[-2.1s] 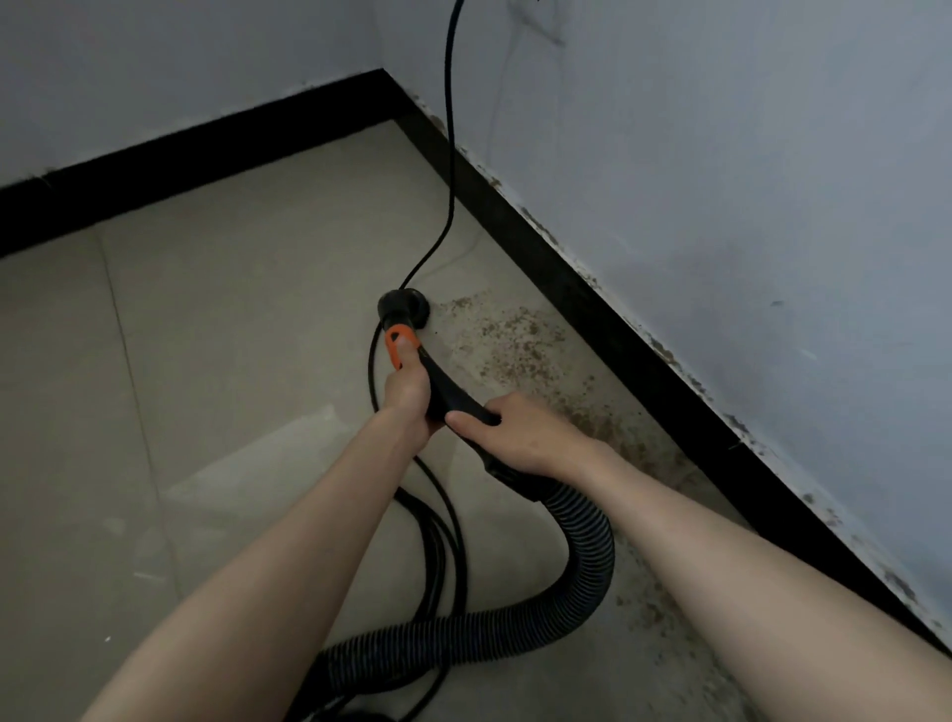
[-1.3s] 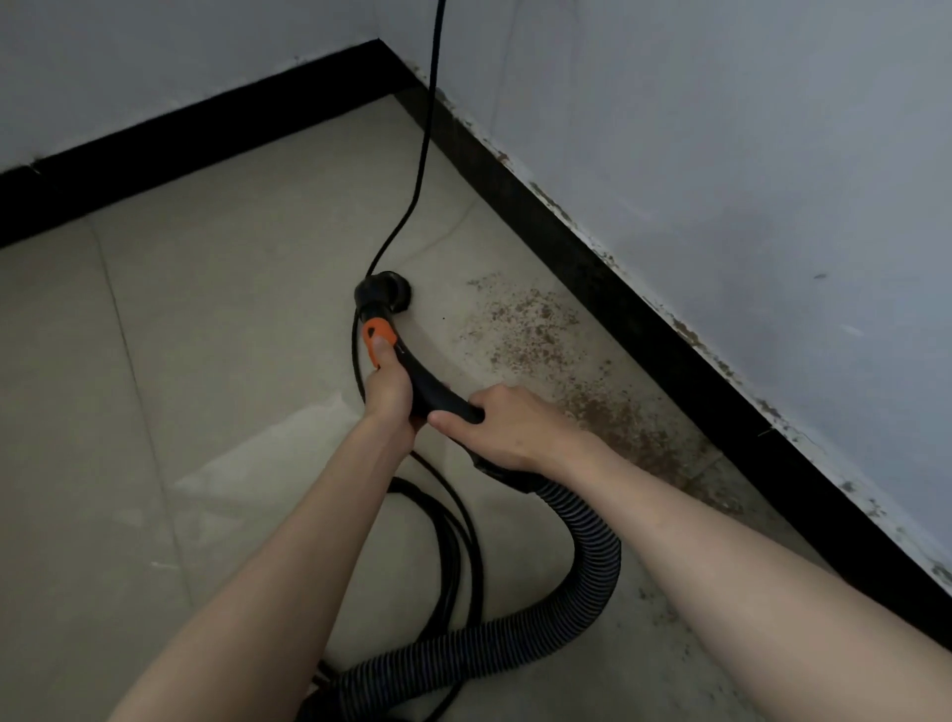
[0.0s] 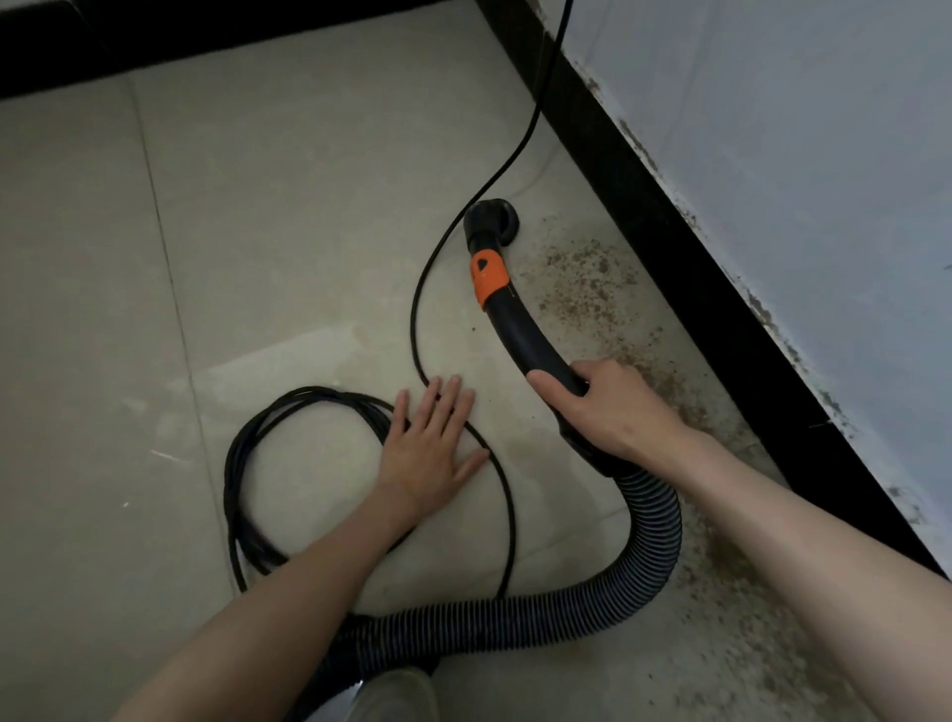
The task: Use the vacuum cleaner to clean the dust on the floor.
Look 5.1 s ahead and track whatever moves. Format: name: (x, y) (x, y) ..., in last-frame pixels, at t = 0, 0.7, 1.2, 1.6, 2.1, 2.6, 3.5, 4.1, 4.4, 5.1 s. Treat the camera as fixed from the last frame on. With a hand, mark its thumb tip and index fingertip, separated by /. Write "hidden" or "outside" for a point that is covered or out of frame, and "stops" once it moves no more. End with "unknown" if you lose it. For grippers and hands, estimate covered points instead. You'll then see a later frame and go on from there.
black vacuum hose with orange-collared handle and brush nozzle: (533, 351) (511, 324) (487, 334) (473, 348) (459, 373) (465, 411) (537, 380) (588, 333) (613, 335) (586, 377)
coiled black power cord: (315, 479) (209, 529) (205, 514) (188, 532) (78, 506) (90, 486) stops
left hand: (482, 449)/(462, 389) (392, 417)/(352, 369) (311, 404)/(304, 355) (386, 463)/(368, 407) (284, 448)/(269, 400) (320, 421)/(300, 377) (503, 323)/(523, 346) (571, 262)/(593, 296) (600, 262)/(619, 298) (560, 294)/(590, 325)
right hand: (526, 369)/(563, 405) (504, 345)/(545, 384) (481, 356)/(529, 389) (470, 372)/(516, 397) (460, 399)/(513, 414) (473, 433)/(524, 457) (541, 408)/(561, 439) (602, 345)/(589, 404) (627, 350)/(606, 402) (603, 406)/(604, 464)

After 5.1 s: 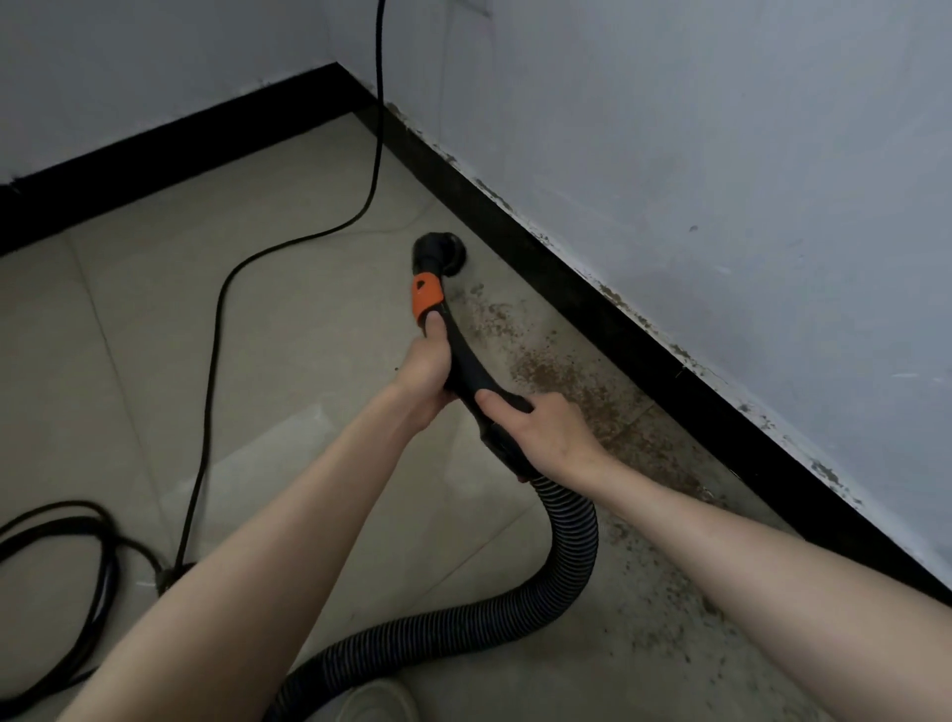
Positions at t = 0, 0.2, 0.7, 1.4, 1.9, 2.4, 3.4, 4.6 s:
black vacuum hose with orange-collared handle and brush nozzle: (469, 375) (411, 409) (454, 411) (490, 380) (499, 348) (526, 386) (499, 354) (539, 443)
left hand: (435, 317)/(469, 335) (367, 353)/(393, 368) (414, 360)/(435, 381) (454, 327)/(480, 349) (470, 294)/(494, 316) (504, 322)/(522, 352) (479, 291)/(492, 320) (519, 366)/(523, 397)
right hand: (472, 389)/(502, 443) (417, 418)/(458, 462) (458, 424)/(498, 476) (493, 388)/(529, 439) (495, 353)/(518, 401) (525, 394)/(542, 445) (502, 362)/(511, 418) (536, 458)/(558, 530)

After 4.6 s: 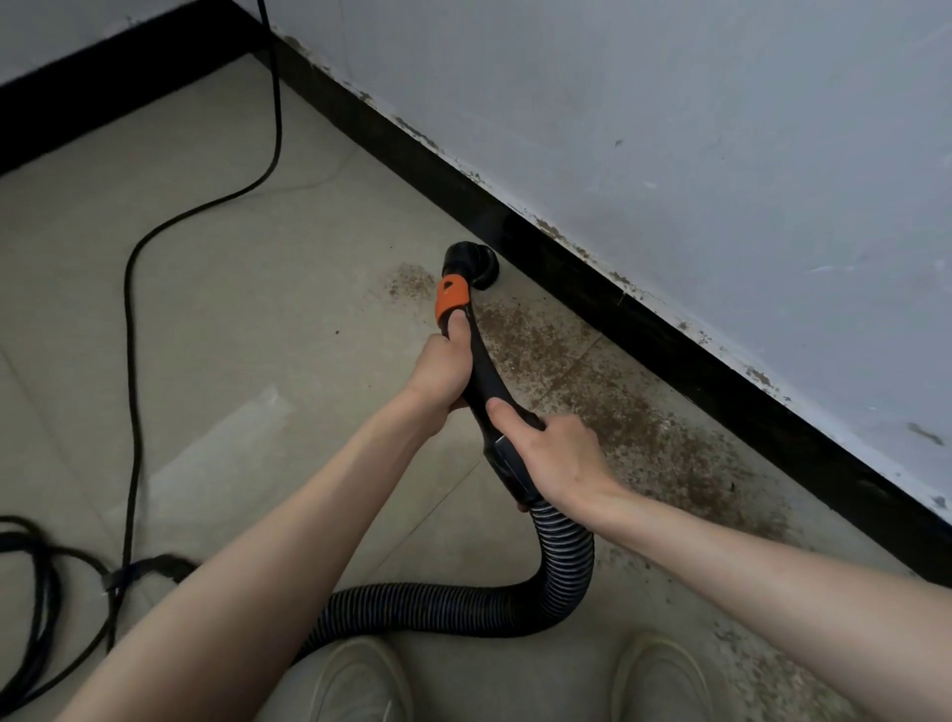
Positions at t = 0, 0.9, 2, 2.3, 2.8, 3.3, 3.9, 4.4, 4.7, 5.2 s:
black vacuum hose with orange-collared handle and brush nozzle: (486, 384) (411, 343) (460, 367) (406, 322) (386, 369) (440, 420) (499, 418) (431, 360) (338, 386) (396, 430)
left hand: (458, 310)/(468, 342) (373, 279)/(395, 309) (430, 297)/(447, 329) (373, 261)/(389, 288) (351, 306)/(377, 333) (402, 346)/(422, 373) (482, 338)/(500, 377) (399, 288)/(424, 322) (287, 334)/(315, 351) (337, 373)/(367, 394)
right hand: (482, 397)/(512, 464) (405, 353)/(443, 409) (457, 379)/(477, 445) (407, 335)/(423, 390) (385, 379)/(425, 440) (438, 433)/(483, 491) (498, 427)/(527, 501) (428, 364)/(459, 415) (335, 393)/(393, 431) (397, 444)/(452, 499)

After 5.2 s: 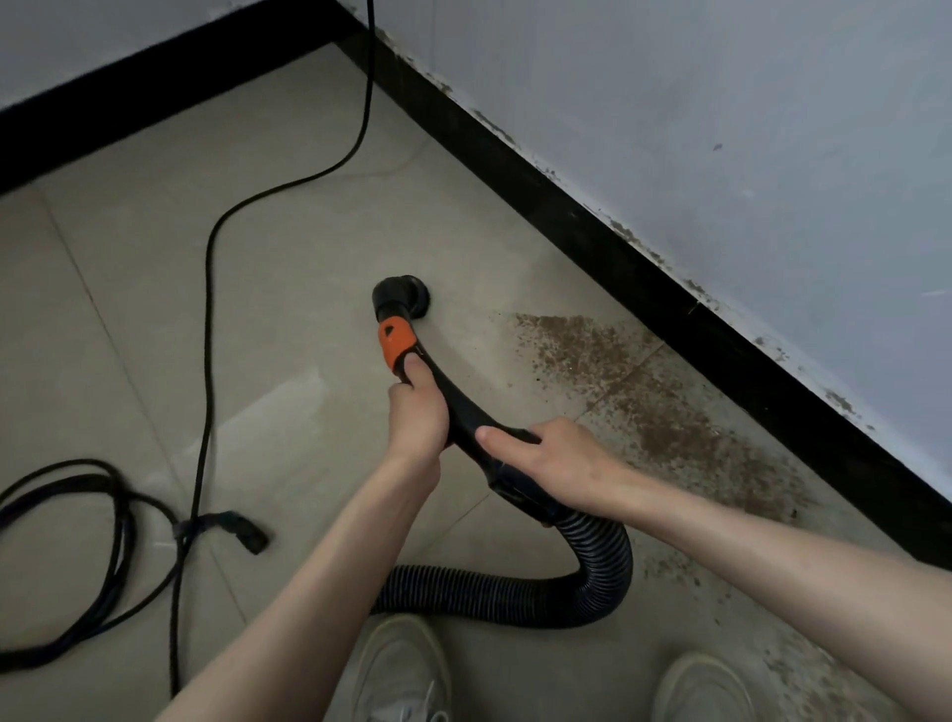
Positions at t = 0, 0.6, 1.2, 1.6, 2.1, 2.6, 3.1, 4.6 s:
black vacuum hose with orange-collared handle and brush nozzle: (464, 417) (466, 407) (506, 405) (519, 446) (582, 492) (634, 480) (674, 506) (518, 473)
left hand: (409, 356)/(432, 380) (421, 338)/(441, 367) (462, 331)/(461, 362) (471, 364)/(469, 392) (545, 407)/(546, 431) (606, 404)/(605, 419) (643, 423)/(635, 442) (468, 395)/(486, 406)
right hand: (474, 430)/(519, 491) (472, 413)/(511, 473) (510, 413)/(539, 479) (521, 457)/(537, 521) (597, 521)/(630, 584) (654, 512)/(685, 572) (696, 541)/(729, 621) (539, 505)/(595, 554)

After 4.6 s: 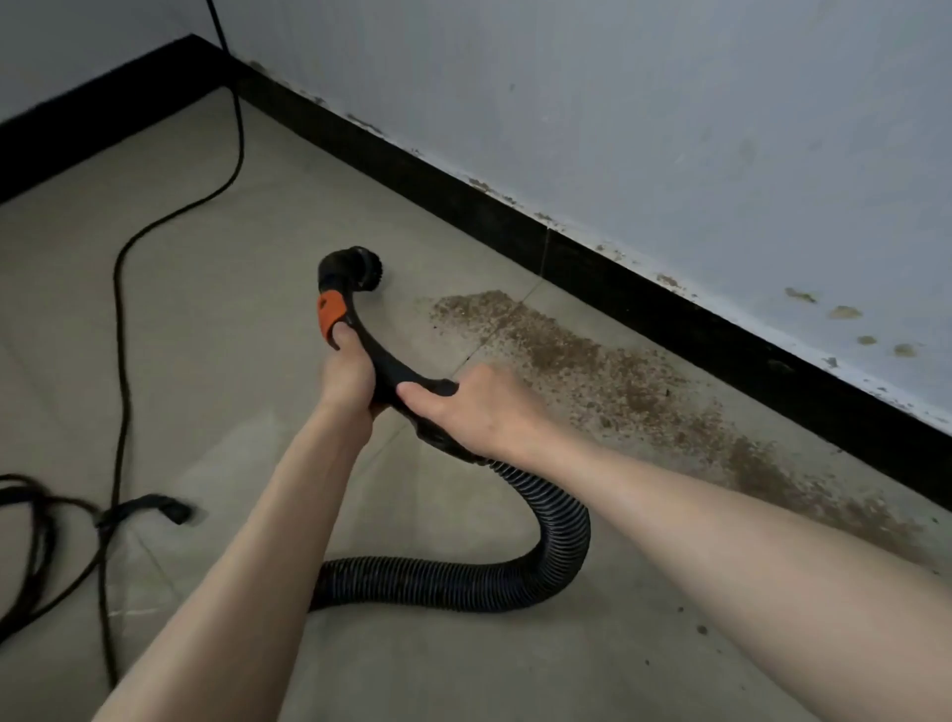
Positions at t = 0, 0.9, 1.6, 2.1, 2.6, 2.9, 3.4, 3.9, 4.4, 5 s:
black vacuum hose with orange-collared handle and brush nozzle: (393, 375) (399, 391) (451, 406) (490, 456) (501, 406) (515, 468) (553, 403) (544, 439) (601, 474) (585, 418)
left hand: (343, 321)/(371, 339) (355, 339)/(387, 357) (409, 349)/(437, 367) (425, 397)/(432, 418) (448, 346)/(473, 367) (441, 408)/(443, 428) (498, 345)/(509, 366) (483, 370)/(497, 387) (533, 403)/(531, 418) (531, 352)/(541, 371)
right hand: (398, 380)/(460, 420) (398, 395)/(465, 431) (453, 412)/(507, 466) (501, 470)/(545, 528) (508, 414)/(571, 463) (539, 479)/(579, 543) (574, 412)/(603, 466) (565, 451)/(614, 508) (631, 493)/(690, 551) (604, 430)/(671, 478)

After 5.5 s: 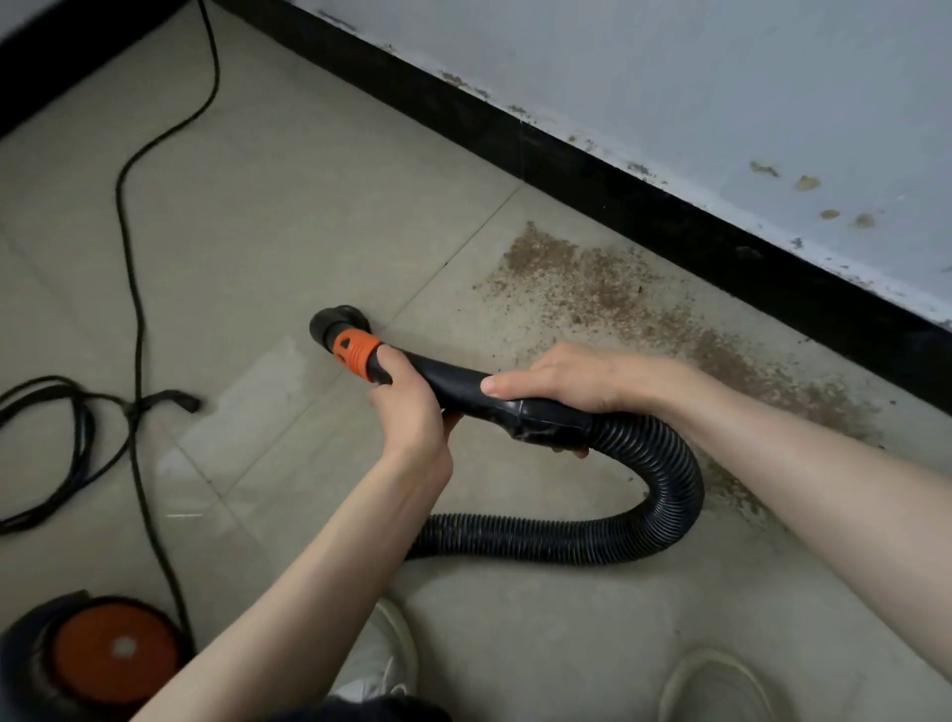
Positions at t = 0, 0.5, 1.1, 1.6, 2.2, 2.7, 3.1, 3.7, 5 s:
black vacuum hose with orange-collared handle and brush nozzle: (457, 389) (428, 408) (501, 413) (565, 405) (530, 426) (553, 393) (574, 360) (615, 367) (808, 543)
left hand: (390, 349)/(401, 367) (357, 370)/(372, 387) (439, 366)/(454, 379) (497, 325)/(499, 355) (476, 351)/(478, 372) (504, 323)/(512, 344) (534, 286)/(539, 312) (583, 284)/(571, 309) (773, 424)/(745, 435)
right hand: (473, 384)/(514, 429) (441, 402)/(490, 451) (527, 425)/(568, 472) (604, 465)/(621, 430) (555, 513)/(593, 498) (573, 462)/(604, 452) (590, 417)/(622, 425) (623, 421)/(665, 450) (820, 640)/(880, 683)

